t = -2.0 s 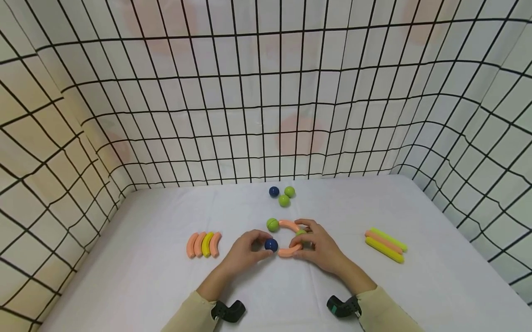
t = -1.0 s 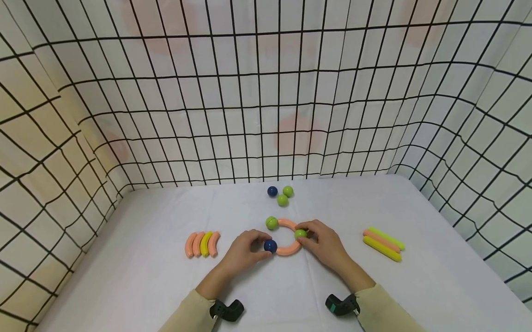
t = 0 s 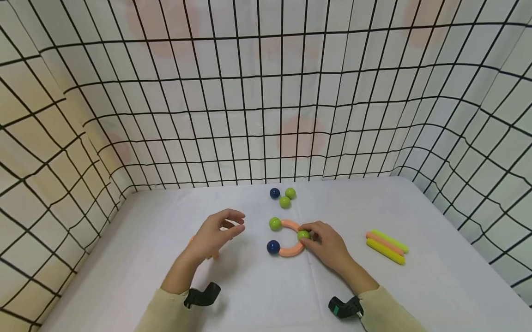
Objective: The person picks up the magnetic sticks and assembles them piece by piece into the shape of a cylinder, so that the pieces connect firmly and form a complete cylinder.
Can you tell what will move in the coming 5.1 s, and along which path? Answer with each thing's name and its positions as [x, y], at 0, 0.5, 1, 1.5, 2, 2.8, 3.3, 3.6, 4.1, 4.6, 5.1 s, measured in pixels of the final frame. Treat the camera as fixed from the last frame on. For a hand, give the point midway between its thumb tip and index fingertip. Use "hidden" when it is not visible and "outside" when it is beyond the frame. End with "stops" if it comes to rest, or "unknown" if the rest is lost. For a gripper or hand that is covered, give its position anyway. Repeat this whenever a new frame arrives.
curved pink magnetic stick: [191, 246] [191, 246] [191, 246] [192, 246] [190, 245] [188, 239] [188, 231] [196, 228] [212, 226] [226, 230] [244, 237]
left hand: [249, 222] [212, 222] [200, 233] [201, 236] [201, 236] [197, 231] [196, 221] [202, 217] [217, 220] [230, 223] [248, 231]

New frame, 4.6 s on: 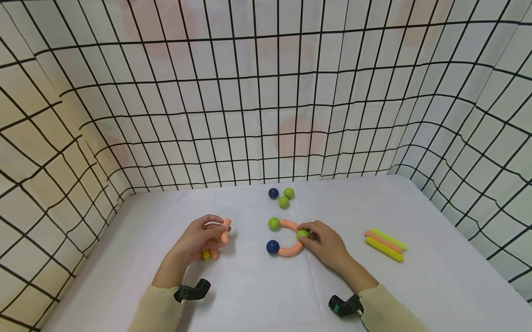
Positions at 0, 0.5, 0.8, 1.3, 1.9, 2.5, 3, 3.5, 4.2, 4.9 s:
curved pink magnetic stick: [225, 231] [243, 237] [252, 239] [260, 236] [262, 236] stops
left hand: [229, 224] [248, 232] [257, 233] [266, 229] [268, 230] [266, 231] [266, 231] [268, 240] [269, 245] [271, 244]
right hand: [302, 234] [302, 234] [302, 234] [302, 234] [302, 235] [302, 234] [297, 232] [281, 244] [280, 247] [278, 249]

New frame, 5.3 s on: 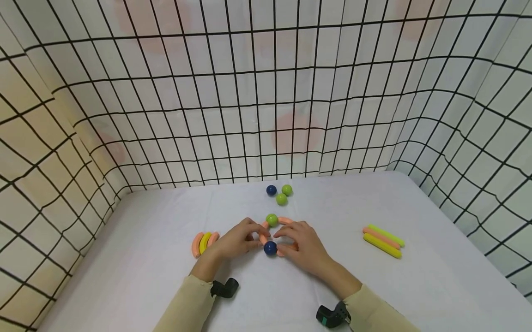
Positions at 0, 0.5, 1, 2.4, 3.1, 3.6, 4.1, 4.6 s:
curved pink magnetic stick: [263, 233] [264, 233] [263, 233] [267, 223] stops
right hand: [279, 242] [298, 229] [299, 232] [300, 233] [333, 208] [364, 212] [372, 225] [374, 224]

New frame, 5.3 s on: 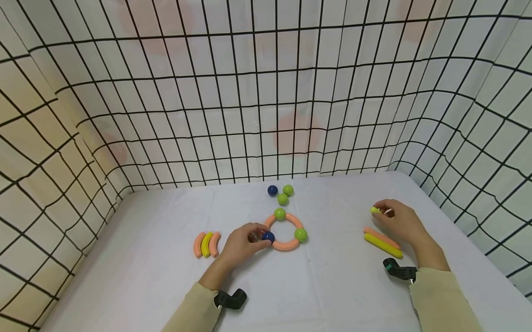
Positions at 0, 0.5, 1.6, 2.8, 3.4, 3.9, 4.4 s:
straight lime green magnetic stick: [382, 219] [376, 214] [339, 211] [287, 196] [281, 198] stops
right hand: [375, 211] [371, 202] [336, 206] [289, 192] [283, 193] stops

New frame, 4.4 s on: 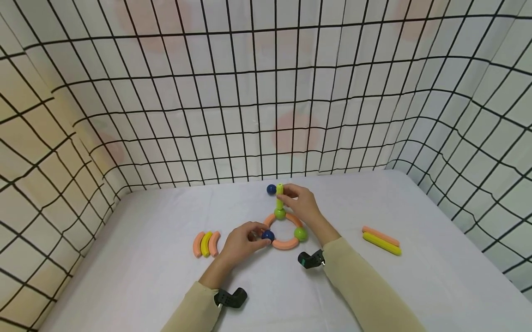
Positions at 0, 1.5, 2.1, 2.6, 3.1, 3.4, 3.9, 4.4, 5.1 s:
straight pink magnetic stick: [381, 236] [381, 236] [381, 236] [381, 236] [382, 236] [382, 232] [380, 230] [376, 224] [366, 211]
right hand: [281, 192] [342, 195] [363, 207] [369, 222] [371, 226] [374, 225] [373, 226] [370, 218] [365, 204]

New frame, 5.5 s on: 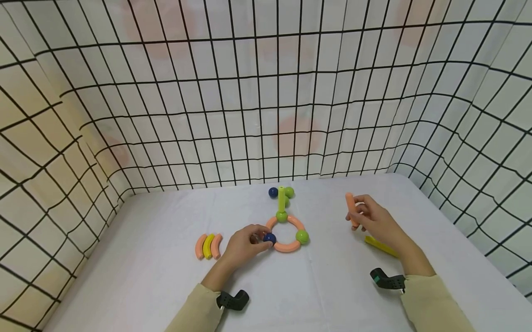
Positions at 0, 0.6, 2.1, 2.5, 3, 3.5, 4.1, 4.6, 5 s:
straight pink magnetic stick: [352, 210] [333, 211] [304, 220] stops
right hand: [352, 208] [334, 211] [306, 221] [306, 222] [306, 221] [313, 218] [349, 209] [365, 223] [368, 235]

